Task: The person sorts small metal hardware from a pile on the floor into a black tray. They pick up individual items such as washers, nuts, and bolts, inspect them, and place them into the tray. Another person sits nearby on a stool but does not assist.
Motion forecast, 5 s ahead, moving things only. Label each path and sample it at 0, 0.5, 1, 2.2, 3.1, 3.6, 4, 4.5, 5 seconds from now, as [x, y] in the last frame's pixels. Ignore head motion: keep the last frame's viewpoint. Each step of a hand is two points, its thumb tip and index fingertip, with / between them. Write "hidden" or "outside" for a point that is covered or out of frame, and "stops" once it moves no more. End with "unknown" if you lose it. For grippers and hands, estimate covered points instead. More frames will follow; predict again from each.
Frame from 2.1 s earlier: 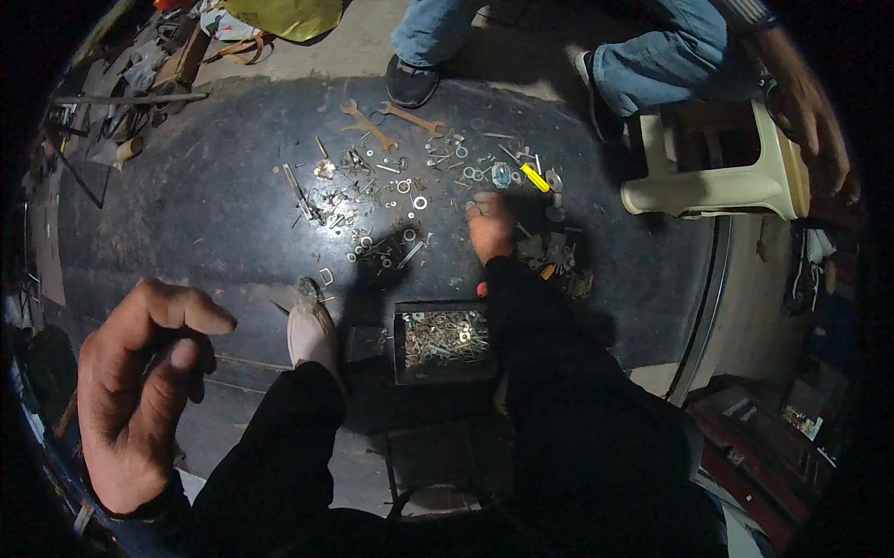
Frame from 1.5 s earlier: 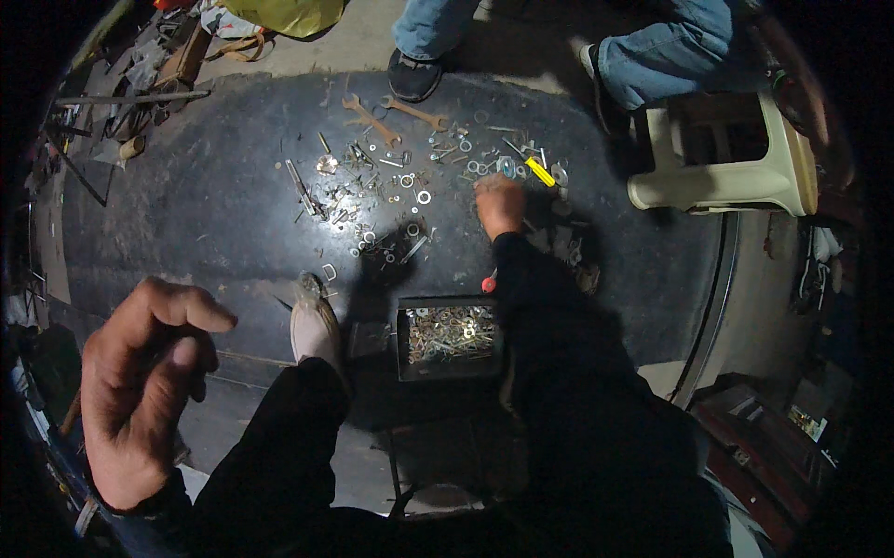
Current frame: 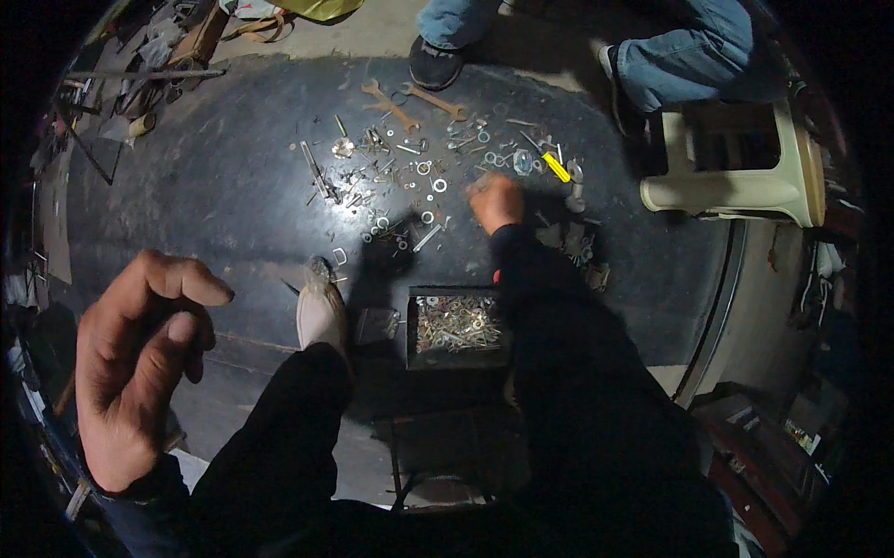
left hand: [189, 315]/[215, 298] [194, 289]/[219, 276] [196, 299]/[222, 287] [189, 284]/[212, 276] [194, 282]/[221, 272] [209, 442]/[227, 405] [237, 542]/[220, 478] [153, 492]/[100, 398] [162, 525]/[102, 421]
right hand: [473, 186]/[482, 189] [479, 166]/[485, 163] [474, 230]/[478, 234] [487, 163]/[492, 162] [502, 179]/[508, 179] [504, 187]/[503, 186] [481, 184]/[488, 184] [475, 178]/[483, 180] [469, 182]/[461, 183]

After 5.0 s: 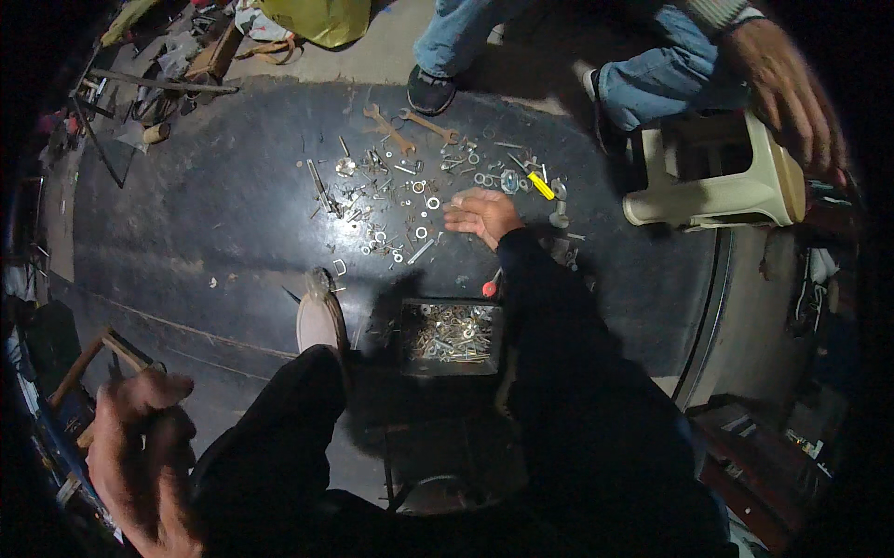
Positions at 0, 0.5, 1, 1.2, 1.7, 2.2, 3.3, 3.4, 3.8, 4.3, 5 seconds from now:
left hand: [158, 473]/[114, 375] [176, 487]/[168, 440] [134, 475]/[113, 414] [127, 466]/[109, 406] [125, 432]/[139, 413] [132, 420]/[134, 395] [137, 454]/[129, 414] [150, 465]/[137, 421] [152, 479]/[144, 438] [129, 482]/[119, 436] [137, 475]/[122, 418]
right hand: [459, 200]/[453, 201] [464, 222]/[444, 208] [453, 220]/[449, 217] [449, 218]/[451, 218] [455, 208]/[453, 209] [440, 196]/[442, 196] [439, 210]/[424, 208] [440, 213]/[420, 210] [440, 219]/[421, 215] [446, 291]/[439, 286] [468, 233]/[466, 229]

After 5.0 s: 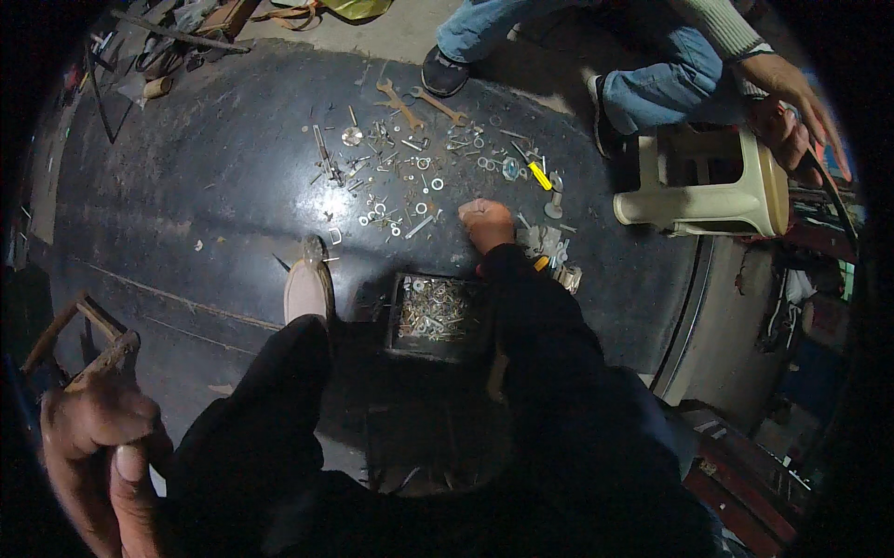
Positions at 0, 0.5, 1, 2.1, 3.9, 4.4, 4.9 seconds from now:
left hand: [116, 437]/[102, 366] [146, 413]/[158, 356] [165, 401]/[184, 336] [164, 393]/[190, 331] [122, 437]/[89, 330] [164, 459]/[195, 382] [171, 403]/[205, 341]
right hand: [464, 214]/[462, 211] [445, 186]/[451, 181] [450, 189]/[457, 185] [435, 192]/[443, 185] [445, 253]/[443, 249] [446, 198]/[445, 200] [439, 186]/[442, 185]

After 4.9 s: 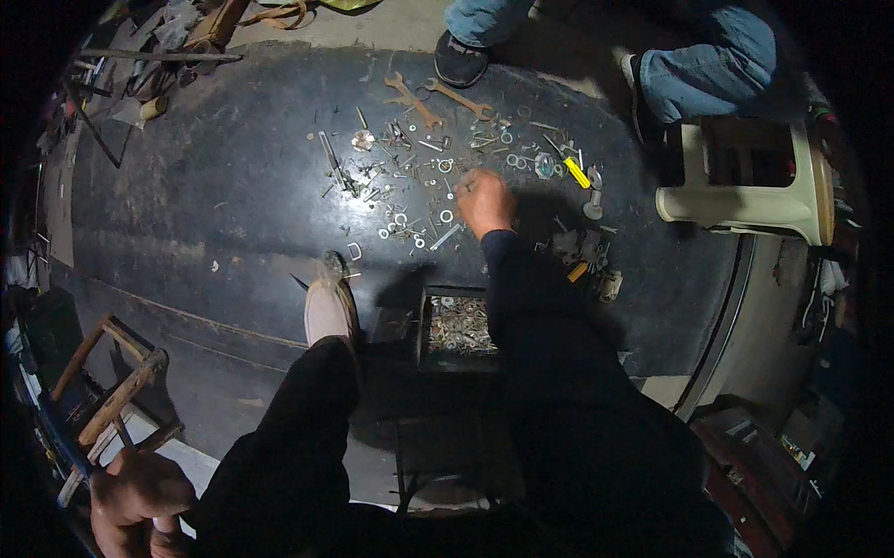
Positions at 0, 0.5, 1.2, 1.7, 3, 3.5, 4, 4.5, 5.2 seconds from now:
left hand: [182, 539]/[196, 482] [189, 544]/[203, 486] [201, 554]/[219, 487] [195, 542]/[180, 497] outside/[179, 529] [189, 547]/[154, 480] [191, 538]/[162, 473] [191, 537]/[173, 494] [191, 521]/[177, 483]
right hand: [465, 187]/[469, 185] [484, 184]/[483, 183] [482, 188]/[486, 185] [494, 205]/[482, 200] [473, 287]/[473, 290] [460, 206]/[468, 207] [470, 206]/[473, 208] [541, 202]/[547, 196] [485, 210]/[492, 208]

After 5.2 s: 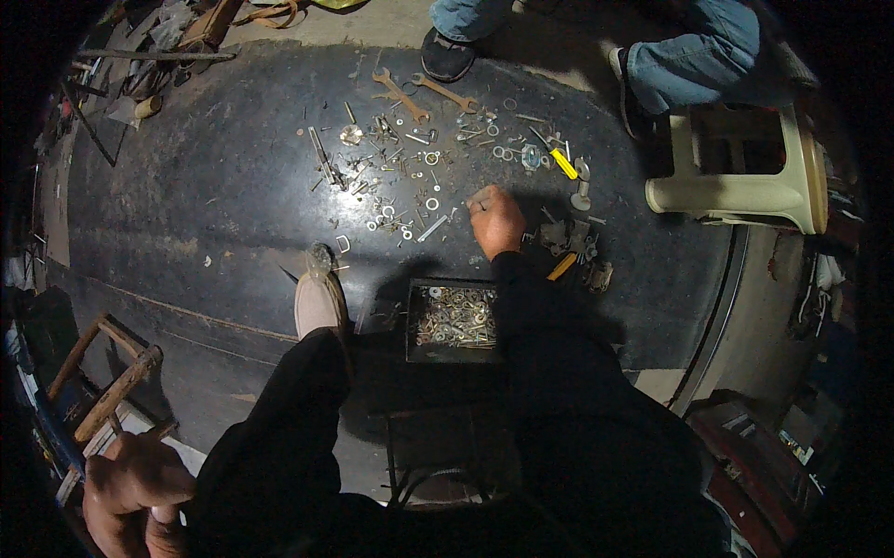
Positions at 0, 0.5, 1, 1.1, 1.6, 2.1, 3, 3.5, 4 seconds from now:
left hand: [169, 495]/[158, 458] [148, 488]/[134, 446] [152, 481]/[130, 436] [140, 479]/[118, 434] [173, 525]/[187, 462] [157, 498]/[138, 424] [141, 489]/[138, 462] [142, 499]/[136, 462] [148, 498]/[127, 438]
right hand: [473, 202]/[480, 201] [522, 194]/[533, 180] [476, 201]/[486, 197] [469, 200]/[478, 194] [459, 195]/[465, 192] [463, 187]/[464, 184] [458, 236]/[461, 236] [462, 209]/[466, 208] [435, 205]/[442, 197]

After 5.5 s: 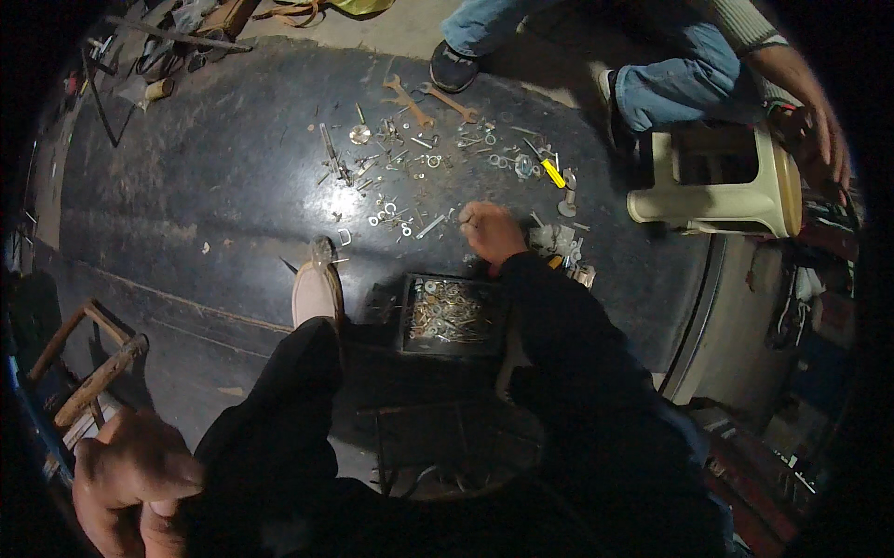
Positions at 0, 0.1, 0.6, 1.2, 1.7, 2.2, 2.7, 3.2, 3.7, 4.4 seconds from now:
long silver bolt: [432, 225] [432, 225] [430, 222] [429, 221] [446, 278] [464, 340] [464, 340] [464, 340] [464, 340] hidden
left hand: [175, 508]/[147, 418] [183, 515]/[153, 421] [177, 489]/[157, 412] [167, 481]/[156, 412] [115, 449]/[113, 408] [166, 527]/[158, 452] [163, 509]/[168, 439] [167, 498]/[179, 436] [159, 482]/[171, 430] [149, 482]/[162, 444]
right hand: [463, 225]/[467, 220] [454, 222]/[457, 212] [451, 223]/[454, 217] [440, 227]/[444, 220] [494, 318]/[496, 312] [473, 227]/[476, 227] [440, 214]/[445, 210] [433, 215]/[434, 207] [429, 221]/[434, 213] [453, 221]/[450, 219]

